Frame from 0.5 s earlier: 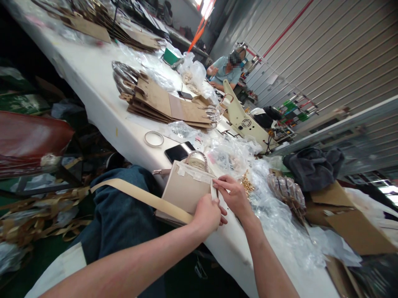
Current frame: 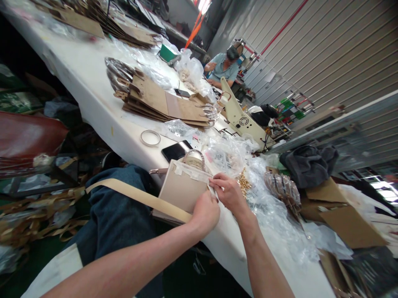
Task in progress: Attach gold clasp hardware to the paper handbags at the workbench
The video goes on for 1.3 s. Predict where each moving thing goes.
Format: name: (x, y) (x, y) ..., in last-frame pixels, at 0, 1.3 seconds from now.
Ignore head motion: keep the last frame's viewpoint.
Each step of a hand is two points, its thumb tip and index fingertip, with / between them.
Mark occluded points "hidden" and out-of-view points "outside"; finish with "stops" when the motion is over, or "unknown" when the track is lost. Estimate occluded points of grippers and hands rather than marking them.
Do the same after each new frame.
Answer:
long tan strip: (138, 195) (117, 151)
left hand: (212, 197)/(217, 203) (158, 134)/(152, 139)
right hand: (212, 182)/(206, 185) (207, 192)/(213, 192)

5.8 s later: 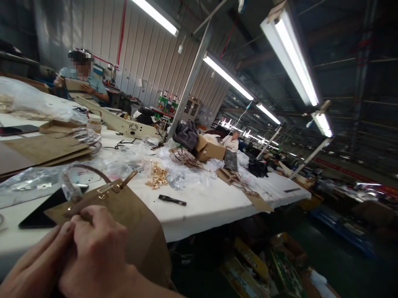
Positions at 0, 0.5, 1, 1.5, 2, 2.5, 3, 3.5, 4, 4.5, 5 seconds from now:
brown handbag with gold clasp: (127, 236) (104, 227) (122, 244) (112, 217) (110, 236) (108, 227) (111, 228) (112, 226) (112, 228) (112, 231) (112, 234)
thin tape roll: hidden hidden outside outside outside outside outside outside outside (75, 219) (76, 222)
right hand: (60, 247)/(68, 226) (116, 268)/(117, 224) (129, 266)/(114, 216) (134, 231)/(118, 217) (119, 260)/(115, 222) (95, 220)/(102, 204) (97, 214)/(99, 205) (96, 215)/(99, 205) (95, 218)/(91, 210) (96, 217)/(92, 209) (97, 217)/(94, 216)

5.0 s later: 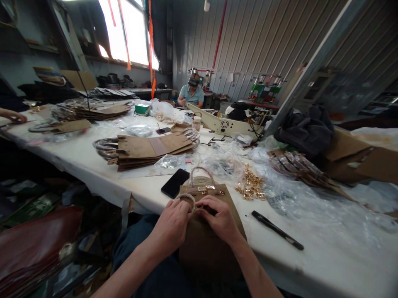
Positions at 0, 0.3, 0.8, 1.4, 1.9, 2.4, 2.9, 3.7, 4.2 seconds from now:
thin tape roll: (185, 204) (185, 204) (178, 204) (177, 207) (149, 185) (147, 176) stops
left hand: (188, 214)/(190, 220) (187, 213)/(190, 219) (189, 209)/(193, 209) (189, 208)/(189, 213) (159, 188)/(162, 185) (148, 184)/(160, 173) (163, 189)/(172, 185) (199, 204)/(205, 189) (199, 204)/(205, 193)
right hand: (198, 209)/(196, 207) (198, 210)/(196, 211) (200, 209)/(198, 212) (202, 209)/(197, 213) (203, 201)/(202, 196) (209, 195)/(210, 192) (212, 197)/(213, 192) (211, 198)/(207, 193) (210, 195)/(207, 193)

